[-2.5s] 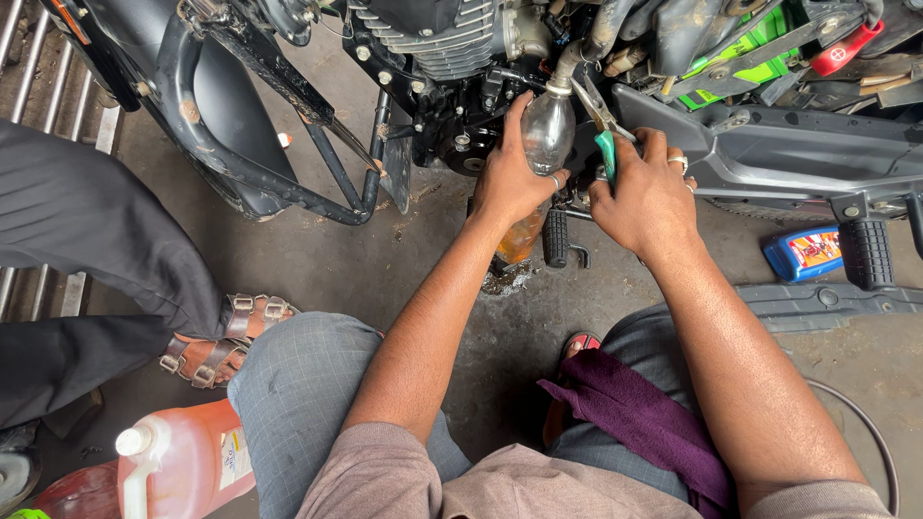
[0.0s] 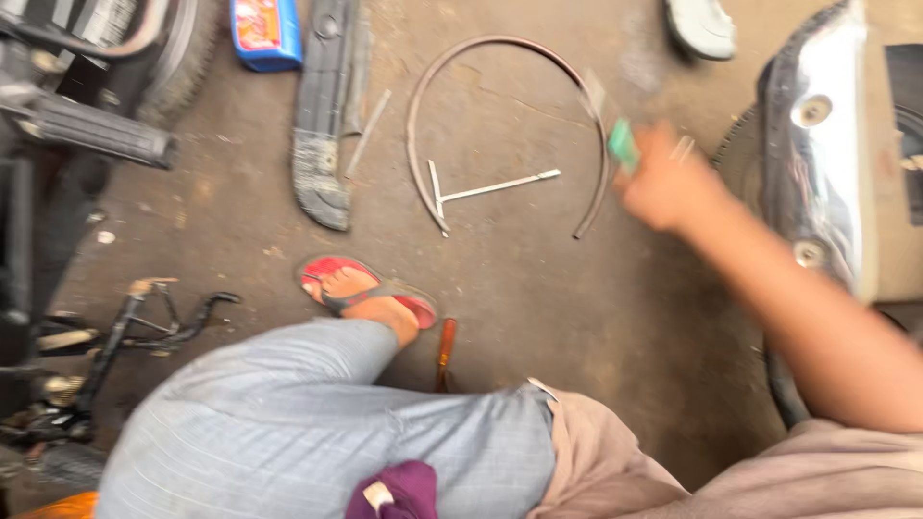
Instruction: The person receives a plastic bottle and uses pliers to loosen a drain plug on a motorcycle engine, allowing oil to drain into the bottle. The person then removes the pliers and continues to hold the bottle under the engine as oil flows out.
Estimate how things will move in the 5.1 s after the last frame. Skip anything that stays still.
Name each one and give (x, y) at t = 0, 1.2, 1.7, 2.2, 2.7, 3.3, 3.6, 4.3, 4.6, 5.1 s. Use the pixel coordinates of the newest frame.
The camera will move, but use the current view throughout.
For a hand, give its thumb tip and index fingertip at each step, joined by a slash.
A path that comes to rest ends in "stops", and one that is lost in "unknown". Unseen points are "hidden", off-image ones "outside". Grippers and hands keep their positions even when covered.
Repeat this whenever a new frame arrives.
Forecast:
green-handled pliers: (617, 136) (493, 292) hidden hidden hidden hidden hidden hidden hidden hidden
metal T-handle wrench: (487, 189) outside hidden hidden hidden hidden hidden hidden hidden hidden
right hand: (622, 181)/(632, 152) (462, 40)/(487, 26) outside outside outside outside outside outside outside outside

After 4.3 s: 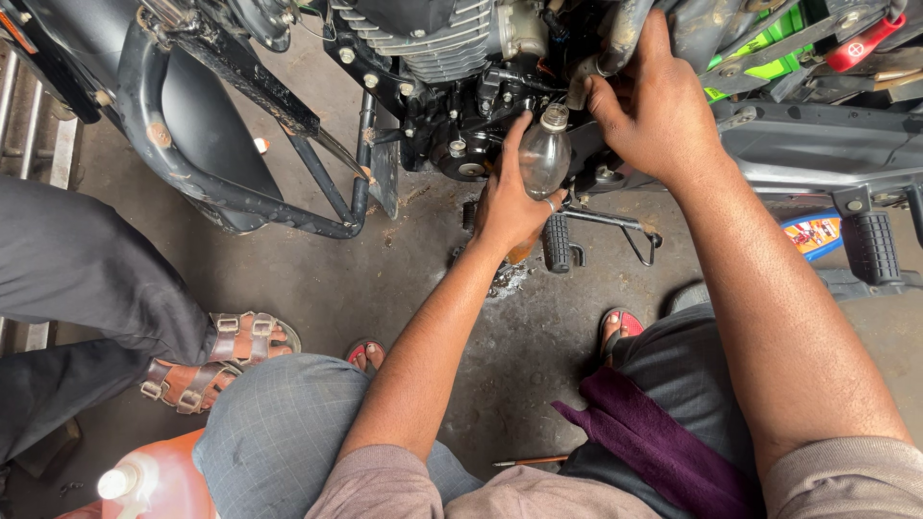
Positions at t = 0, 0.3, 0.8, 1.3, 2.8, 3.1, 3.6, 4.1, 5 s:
right hand: (596, 84)/(636, 30) (595, 83)/(637, 18) (591, 84)/(628, 24) (591, 82)/(632, 0) (590, 86)/(630, 6) (587, 85)/(624, 23) (582, 83)/(621, 15) (577, 81)/(619, 28) (575, 82)/(615, 27)

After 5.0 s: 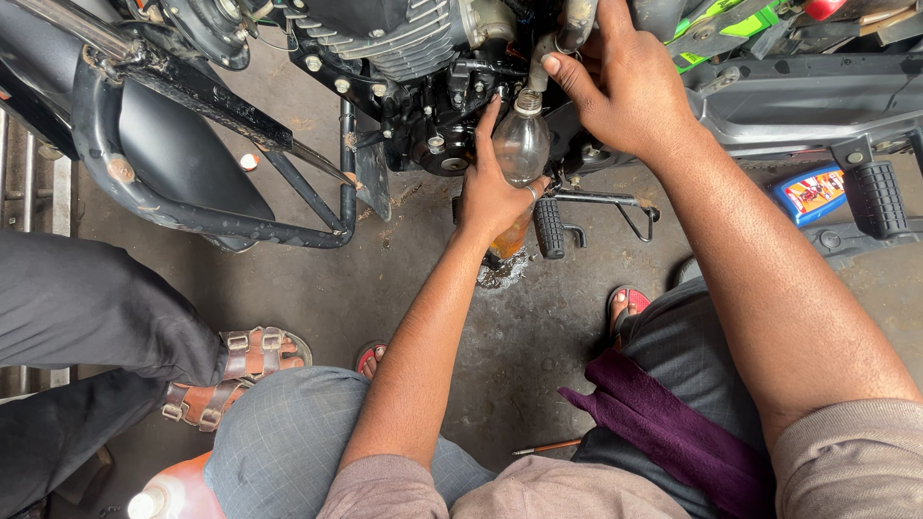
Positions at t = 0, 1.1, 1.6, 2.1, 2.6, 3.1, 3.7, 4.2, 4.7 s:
bent grey rubber hose: (544, 52) (545, 51) (547, 51) (526, 61) (526, 60) (528, 60) stops
left hand: (546, 185)/(491, 101) (551, 183)/(493, 99) (551, 184)/(496, 100) (545, 182)/(491, 108) (541, 188)/(492, 112) (543, 188)/(496, 112) (540, 179)/(490, 99) (533, 180)/(488, 98) (529, 174)/(489, 84)
right hand: (549, 65)/(584, 3) (550, 65)/(590, 10) (556, 56)/(588, 11) (553, 49)/(566, 13) (553, 49)/(564, 20) (555, 51)/(562, 19) (551, 49)/(562, 17) (545, 52)/(561, 17) (548, 49)/(566, 2)

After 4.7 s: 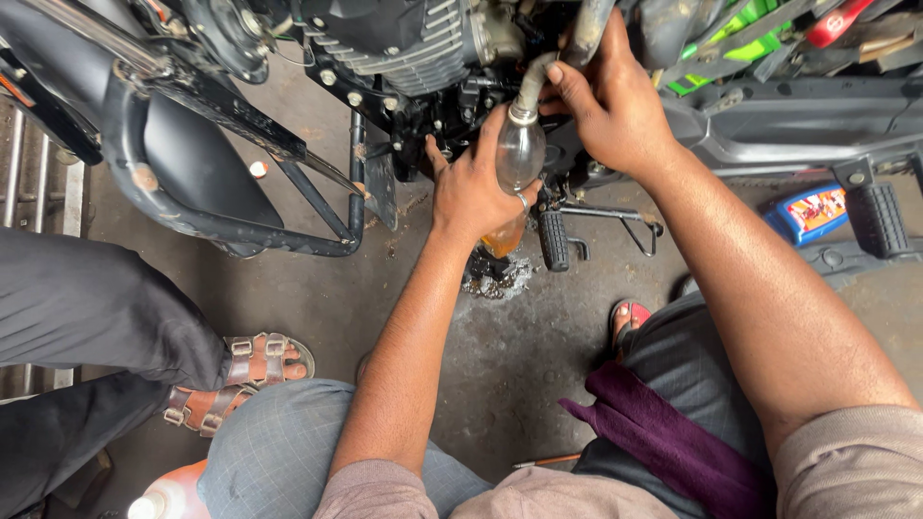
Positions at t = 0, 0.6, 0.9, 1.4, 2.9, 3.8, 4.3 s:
right hand: (556, 69)/(575, 24) (557, 71)/(572, 25) (559, 69)/(574, 26) (562, 69)/(578, 22) outside (561, 154)/(579, 102) (534, 84)/(546, 52)

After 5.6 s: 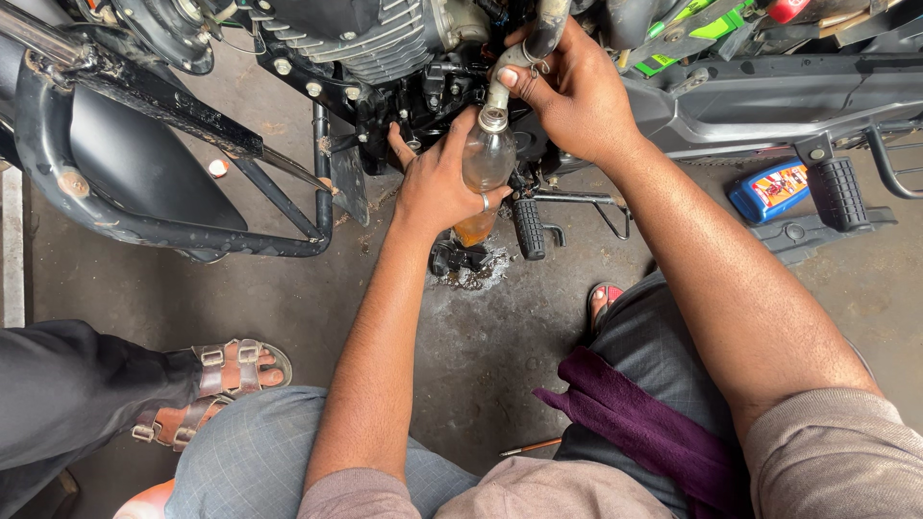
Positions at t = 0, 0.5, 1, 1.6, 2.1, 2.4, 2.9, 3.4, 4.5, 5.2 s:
right hand: (504, 77)/(516, 44) (510, 75)/(525, 34) (509, 71)/(523, 33) (513, 72)/(531, 35) (511, 74)/(529, 36) (516, 74)/(533, 36) (514, 75)/(533, 36) (514, 75)/(534, 34) (511, 81)/(526, 41) (512, 78)/(527, 38)

